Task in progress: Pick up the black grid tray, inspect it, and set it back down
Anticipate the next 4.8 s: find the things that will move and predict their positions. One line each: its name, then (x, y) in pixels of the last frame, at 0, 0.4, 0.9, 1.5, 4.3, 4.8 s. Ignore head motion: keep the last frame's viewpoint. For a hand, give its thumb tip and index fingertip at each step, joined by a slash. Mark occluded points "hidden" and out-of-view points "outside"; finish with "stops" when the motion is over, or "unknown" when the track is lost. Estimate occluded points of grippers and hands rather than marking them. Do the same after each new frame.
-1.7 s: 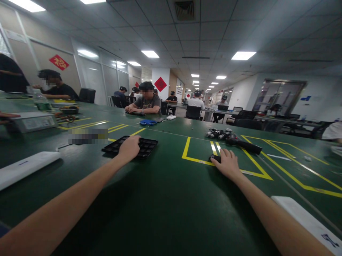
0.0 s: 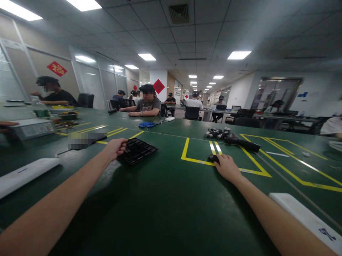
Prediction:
black grid tray: (135, 151) (135, 150) (141, 149) (183, 171) (185, 174) (181, 164)
small black handle: (219, 159) (219, 160) (211, 161) hidden hidden hidden
left hand: (129, 141)/(128, 145) (133, 150)/(126, 150) (141, 150)/(135, 153) (173, 174)/(171, 168) (174, 169)/(167, 174) (167, 163)/(166, 163)
right hand: (215, 161)/(215, 156) (216, 161)/(216, 156) (209, 163)/(208, 154) (182, 178)/(176, 165) unknown

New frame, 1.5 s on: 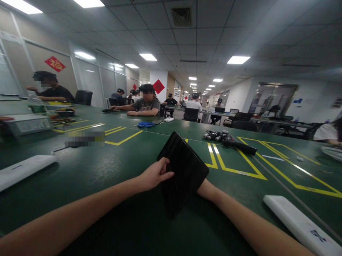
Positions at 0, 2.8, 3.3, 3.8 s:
black grid tray: (182, 171) (184, 175) (180, 165) (177, 156)
left hand: (173, 175)/(170, 169) (173, 170)/(166, 175) (167, 164)/(166, 164) (168, 158)/(163, 155)

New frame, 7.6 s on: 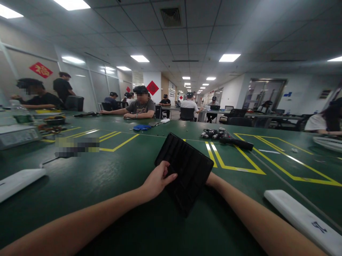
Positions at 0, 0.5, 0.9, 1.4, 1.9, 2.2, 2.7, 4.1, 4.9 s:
black grid tray: (184, 171) (185, 174) (183, 171) (182, 171) (182, 171) (182, 171) (181, 171) (181, 171) (124, 155)
left hand: (175, 175)/(171, 169) (173, 175)/(170, 169) (173, 174)/(169, 167) (160, 169)/(160, 166) (165, 168)/(166, 168) (166, 171)/(166, 172) (164, 176)/(171, 170) (173, 176)/(170, 167) (129, 152)/(123, 154)
right hand: (185, 172)/(179, 163) (185, 174)/(178, 161) (181, 177)/(171, 169) (180, 180)/(171, 171) (180, 180)/(171, 170) (180, 179)/(171, 173) (182, 179)/(171, 173) (178, 180)/(169, 177) (206, 161)/(205, 151)

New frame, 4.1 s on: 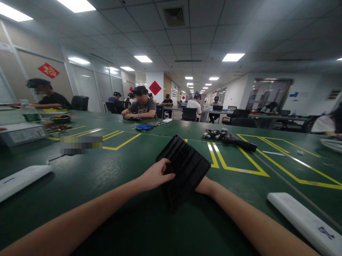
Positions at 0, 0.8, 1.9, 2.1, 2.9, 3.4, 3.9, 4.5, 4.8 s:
black grid tray: (182, 170) (126, 153) (127, 154) (127, 154) (166, 155) (181, 174) stops
small black handle: hidden (212, 158) (212, 159) (212, 159) (187, 161) hidden hidden hidden hidden
left hand: (174, 175)/(171, 165) (131, 150)/(125, 152) (165, 160)/(156, 169) (131, 140)/(134, 148) (159, 158)/(155, 157) (173, 174)/(169, 167) unknown
right hand: (179, 179)/(170, 176) (207, 161)/(207, 151) (209, 160)/(212, 157) (209, 158)/(211, 156) (186, 166)/(185, 158) (180, 180)/(171, 172) stops

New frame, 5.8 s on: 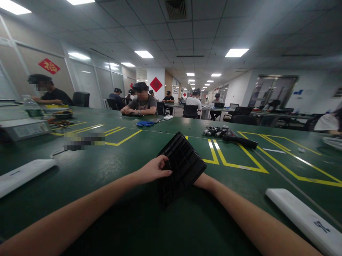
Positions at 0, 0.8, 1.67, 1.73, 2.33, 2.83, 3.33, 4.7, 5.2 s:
black grid tray: (180, 168) (132, 148) (132, 149) (132, 149) (135, 149) (152, 147) (178, 166) hidden hidden
small black handle: hidden (215, 155) (215, 157) (215, 157) (215, 156) (200, 156) hidden hidden hidden
left hand: (171, 171)/(168, 163) (135, 145)/(132, 148) (167, 170)/(165, 171) (166, 169)/(164, 171) (133, 144)/(128, 148) (147, 150)/(141, 153) (170, 167)/(166, 163) (165, 162)/(164, 165) (166, 164)/(164, 166)
right hand: (178, 175)/(170, 166) (210, 156)/(211, 150) (208, 155)/(208, 150) (211, 156)/(212, 152) (212, 157)/(214, 153) (199, 159)/(199, 151) (179, 173)/(173, 166) unknown

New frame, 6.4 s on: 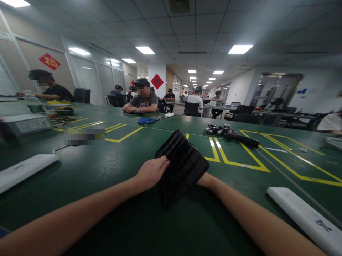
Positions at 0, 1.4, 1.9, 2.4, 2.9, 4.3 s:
black grid tray: (181, 168) (182, 164) (176, 145) (159, 143) (142, 141) (142, 141)
small black handle: hidden hidden (198, 149) (225, 151) stops
left hand: (168, 163)/(164, 169) (174, 158)/(169, 156) (171, 143)/(165, 145) unknown
right hand: (180, 173)/(172, 164) (180, 169)/(173, 156) (197, 154)/(193, 142) (221, 152)/(224, 146) (194, 158)/(193, 153) (223, 153)/(225, 150)

